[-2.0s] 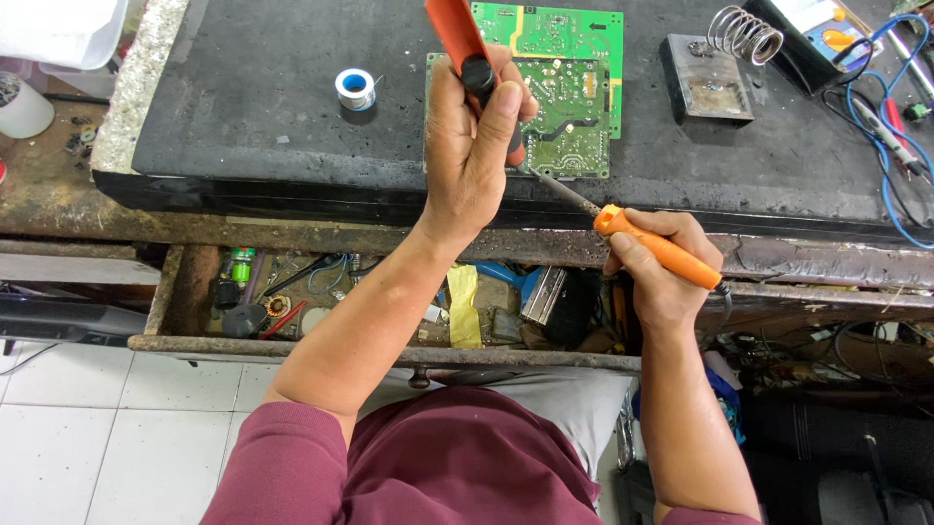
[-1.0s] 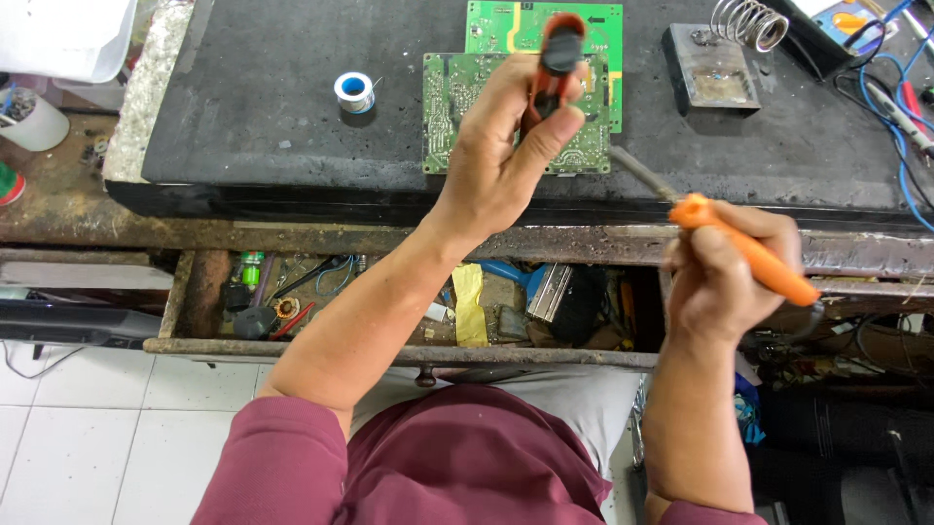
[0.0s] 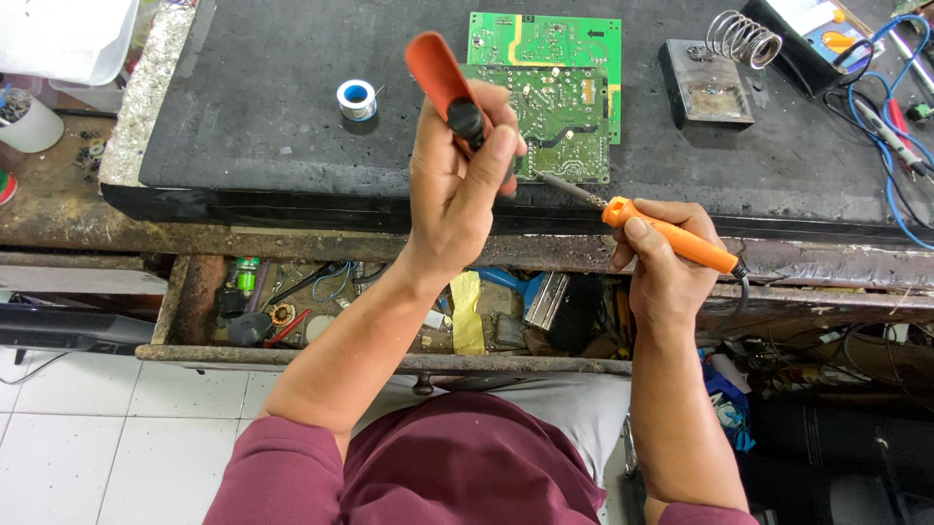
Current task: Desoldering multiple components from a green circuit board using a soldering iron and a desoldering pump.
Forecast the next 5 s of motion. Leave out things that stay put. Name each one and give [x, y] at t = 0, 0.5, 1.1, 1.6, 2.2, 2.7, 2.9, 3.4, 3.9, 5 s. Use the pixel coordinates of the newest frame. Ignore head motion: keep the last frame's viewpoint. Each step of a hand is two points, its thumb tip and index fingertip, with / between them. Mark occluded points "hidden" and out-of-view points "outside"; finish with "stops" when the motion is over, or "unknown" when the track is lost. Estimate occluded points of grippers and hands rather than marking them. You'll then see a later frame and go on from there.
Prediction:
orange soldering iron: [639, 222] [639, 222] [642, 211] [643, 209] [643, 210] [692, 209] [678, 229] [645, 214] [642, 214] [684, 214]
red and black desoldering pump: [466, 117] [454, 95] [472, 87] [471, 87] [474, 81] [567, 105] [494, 142] [443, 157] [448, 96] [539, 87]
left hand: [504, 135]/[502, 106] [490, 103]/[491, 89] [510, 102]/[507, 89] [506, 100]/[507, 83] [503, 89]/[509, 80] [585, 144]/[576, 142] [521, 192]/[524, 192] [450, 158]/[470, 162] [480, 111]/[490, 92] [554, 155]/[563, 141]
right hand: [634, 221]/[640, 213] [634, 221]/[638, 213] [637, 215]/[641, 205] [636, 212]/[641, 201] [637, 213]/[641, 201] [692, 217]/[696, 203] [678, 231]/[682, 216] [643, 208]/[647, 199] [644, 206]/[642, 210] [685, 211]/[689, 202]

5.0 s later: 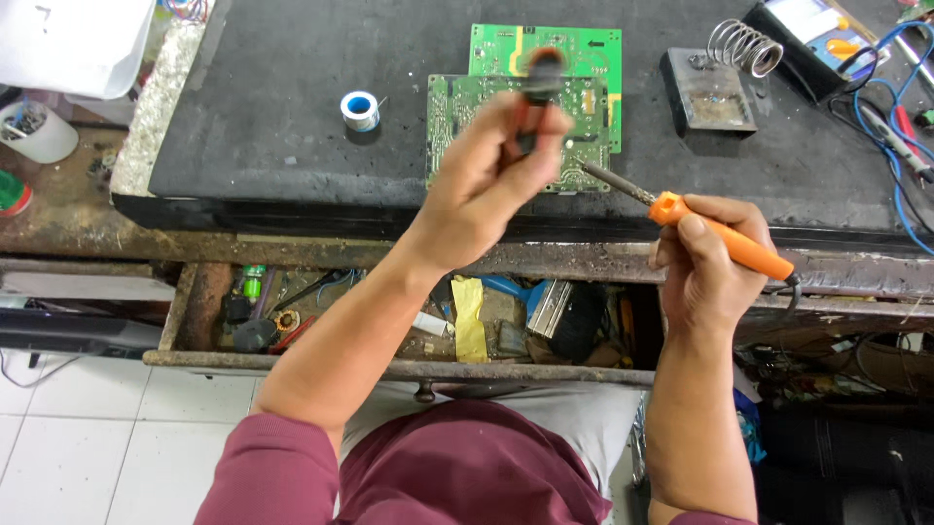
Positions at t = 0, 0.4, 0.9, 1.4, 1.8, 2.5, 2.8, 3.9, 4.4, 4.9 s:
orange soldering iron: [687, 220] [665, 209] [679, 204] [673, 207] [665, 218] [621, 202] [610, 209] [590, 230] [555, 248] [612, 210]
red and black desoldering pump: [539, 93] [473, 163] [410, 141] [417, 156] [422, 158] [426, 163] stops
left hand: [553, 161]/[563, 147] [469, 166]/[497, 209] [443, 161]/[410, 125] [446, 190]/[426, 143] [439, 189]/[429, 142] [442, 190]/[431, 147] stops
right hand: [688, 218]/[692, 208] [657, 208]/[672, 194] [672, 194]/[683, 190] [665, 202]/[676, 192] [654, 220]/[671, 205] [612, 197]/[627, 186] [598, 209]/[614, 195] [573, 235]/[589, 216] [531, 252]/[549, 238] [602, 216]/[616, 196]

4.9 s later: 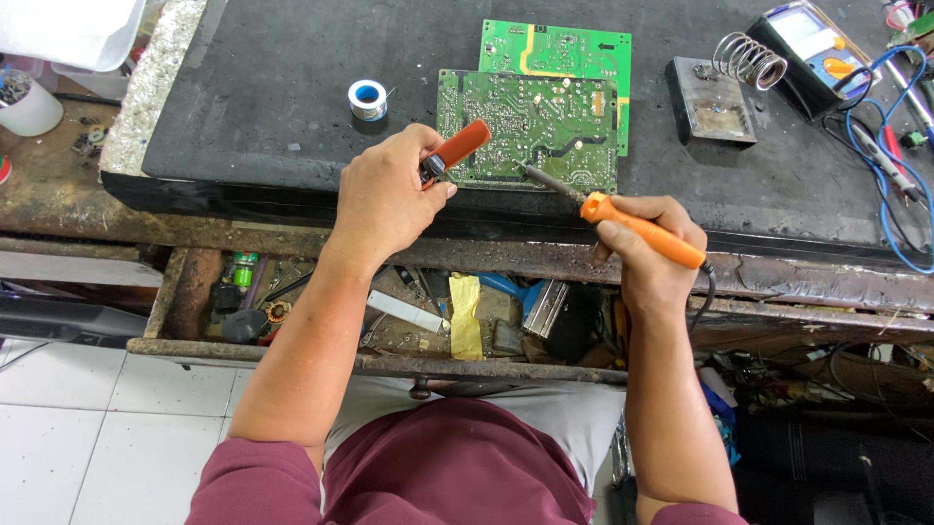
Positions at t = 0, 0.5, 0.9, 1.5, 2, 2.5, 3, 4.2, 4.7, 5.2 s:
orange soldering iron: [614, 217] [628, 204] [625, 203] [608, 221] [592, 234] [605, 226] [610, 221] [609, 221] [613, 213] [607, 218]
red and black desoldering pump: [433, 165] [431, 163] [432, 165] [431, 159] [377, 86] [398, 102] [451, 134] [498, 153] stops
blue and white solder wire spool: [368, 99] [368, 99] [368, 99] [368, 99] [392, 108] [417, 116] hidden hidden hidden hidden
left hand: [444, 191]/[440, 152] [444, 192]/[436, 153] [444, 190]/[438, 152] [445, 193]/[435, 151] [407, 122]/[368, 79] [422, 127]/[413, 100] [474, 156]/[467, 130] [498, 170]/[497, 152] [500, 173]/[493, 160] [501, 170]/[498, 151]
right hand: [605, 223]/[619, 204] [619, 206]/[631, 190] [615, 206]/[629, 191] [589, 228]/[607, 203] [579, 240]/[592, 226] [590, 231]/[606, 214] [598, 226]/[612, 212] [594, 227]/[615, 206] [599, 220]/[616, 195] [592, 231]/[604, 207]

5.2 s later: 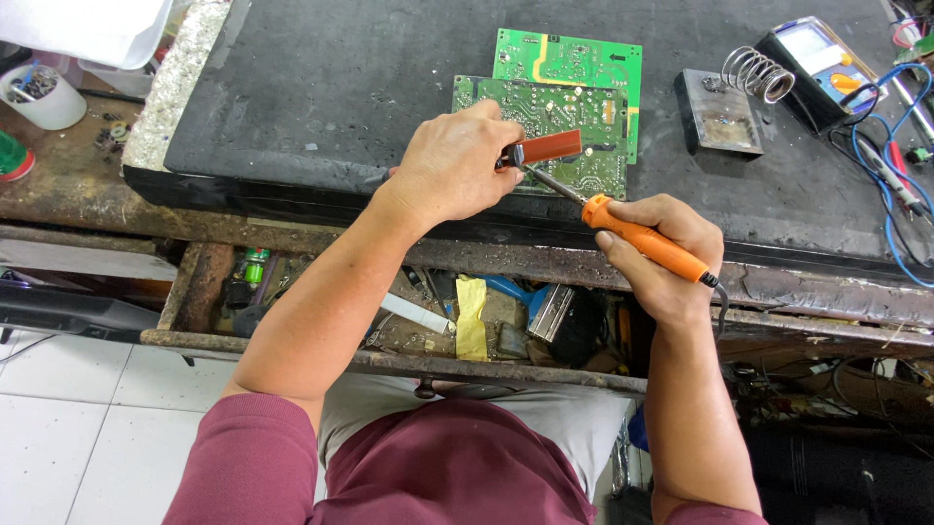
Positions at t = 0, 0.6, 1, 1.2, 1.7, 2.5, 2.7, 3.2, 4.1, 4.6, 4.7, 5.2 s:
orange soldering iron: [616, 222] [626, 211] [626, 211] [626, 210] [618, 223] [630, 216] [626, 216] [627, 216] [616, 223] [600, 236] [609, 228] [613, 226]
red and black desoldering pump: [512, 153] [514, 154] [513, 154] [514, 155] [393, 88] [447, 52] [468, 57] [485, 64] [494, 68] [496, 68] [493, 65] [472, 56]
left hand: [513, 173]/[510, 155] [513, 175]/[511, 156] [514, 176]/[510, 158] [513, 177]/[511, 158] [408, 110]/[391, 83] [478, 68]/[472, 45] [499, 78]/[497, 58] [515, 79]/[512, 61] [521, 86]/[520, 60] [527, 90]/[524, 63] [520, 88]/[520, 57] [494, 70]/[502, 50]
right hand: [600, 234]/[614, 211] [614, 221]/[631, 197] [613, 220]/[630, 195] [614, 219]/[631, 193] [604, 234]/[620, 211] [623, 220]/[630, 205] [620, 219]/[627, 205] [619, 220]/[626, 206] [602, 230]/[617, 211] [588, 243]/[604, 223] [596, 236]/[613, 218] [600, 234]/[615, 218]

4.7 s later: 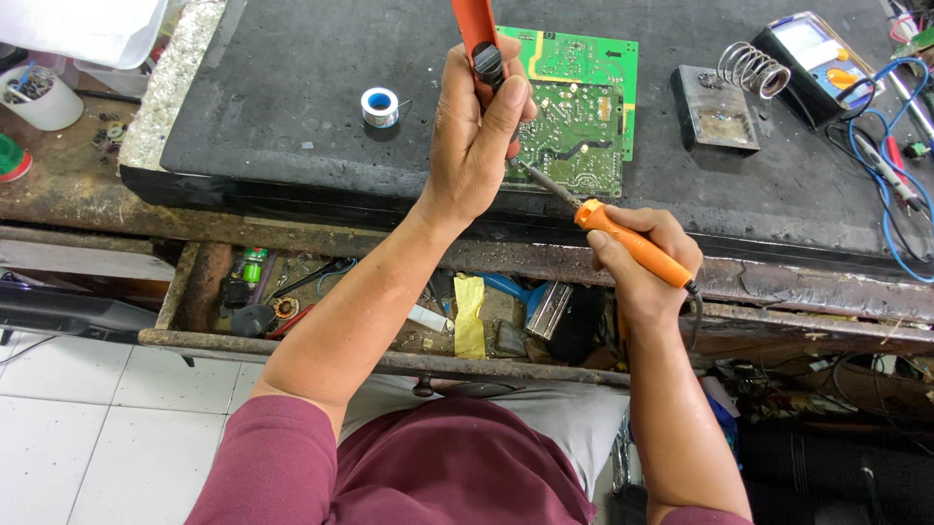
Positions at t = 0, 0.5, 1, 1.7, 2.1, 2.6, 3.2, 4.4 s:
orange soldering iron: [607, 226] [610, 225] [611, 225] [688, 243] [631, 216] [623, 225] [627, 213] [627, 221]
red and black desoldering pump: [489, 64] [467, 56] [470, 56] [514, 186] [467, 184] [435, 96] [381, 90] [497, 152]
blue and white solder wire spool: [379, 106] [379, 106] [379, 106] [379, 106] [379, 106] [379, 106] [379, 106] [500, 166]
left hand: [515, 87]/[516, 56] [490, 69]/[497, 50] [493, 67]/[499, 53] [508, 220]/[514, 226] [462, 182]/[496, 201] [464, 109]/[470, 106] [425, 133]/[380, 94] [495, 182]/[492, 159]
right hand: [593, 234]/[610, 217] [598, 233]/[613, 217] [598, 233]/[614, 216] [678, 244]/[693, 228] [625, 215]/[635, 200] [610, 231]/[625, 215] [612, 217]/[625, 200] [616, 223]/[633, 206]

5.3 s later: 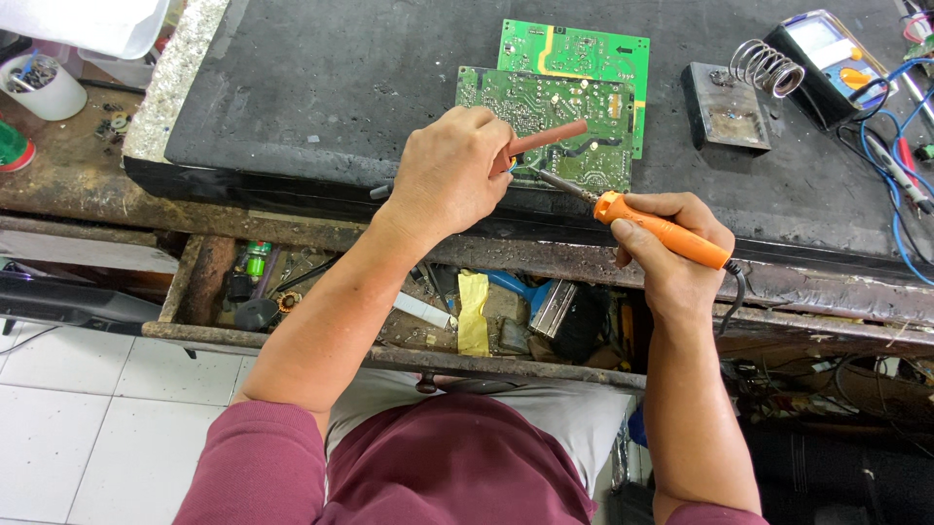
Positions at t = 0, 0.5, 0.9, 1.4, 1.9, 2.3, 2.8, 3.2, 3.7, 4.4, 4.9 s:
orange soldering iron: [630, 217] [630, 218] [632, 218] [633, 209] [633, 209] [634, 214] [627, 220] [627, 219] [628, 219] [732, 231] [644, 219]
red and black desoldering pump: [506, 150] [410, 82] [380, 75] [448, 55] [460, 63] [468, 47] [462, 51] [462, 51] [463, 51] [577, 145] [470, 202]
blue and white solder wire spool: [509, 165] [424, 101] [413, 104] [389, 110] stops
left hand: [500, 174]/[504, 151] [432, 116]/[412, 101] [412, 92]/[378, 77] [483, 73]/[470, 57] [489, 79]/[487, 62] [493, 69]/[490, 29] [486, 65]/[486, 43] [492, 67]/[489, 45] [486, 65]/[491, 46] [583, 174]/[593, 171] [473, 177]/[503, 196]
right hand: [619, 224]/[636, 200] [616, 228]/[630, 207] [620, 225]/[632, 206] [615, 217]/[629, 195] [616, 217]/[631, 195] [626, 218]/[631, 205] [616, 226]/[628, 208] [615, 225]/[627, 209] [615, 227]/[627, 209] [723, 239]/[742, 222] [636, 218]/[649, 200]

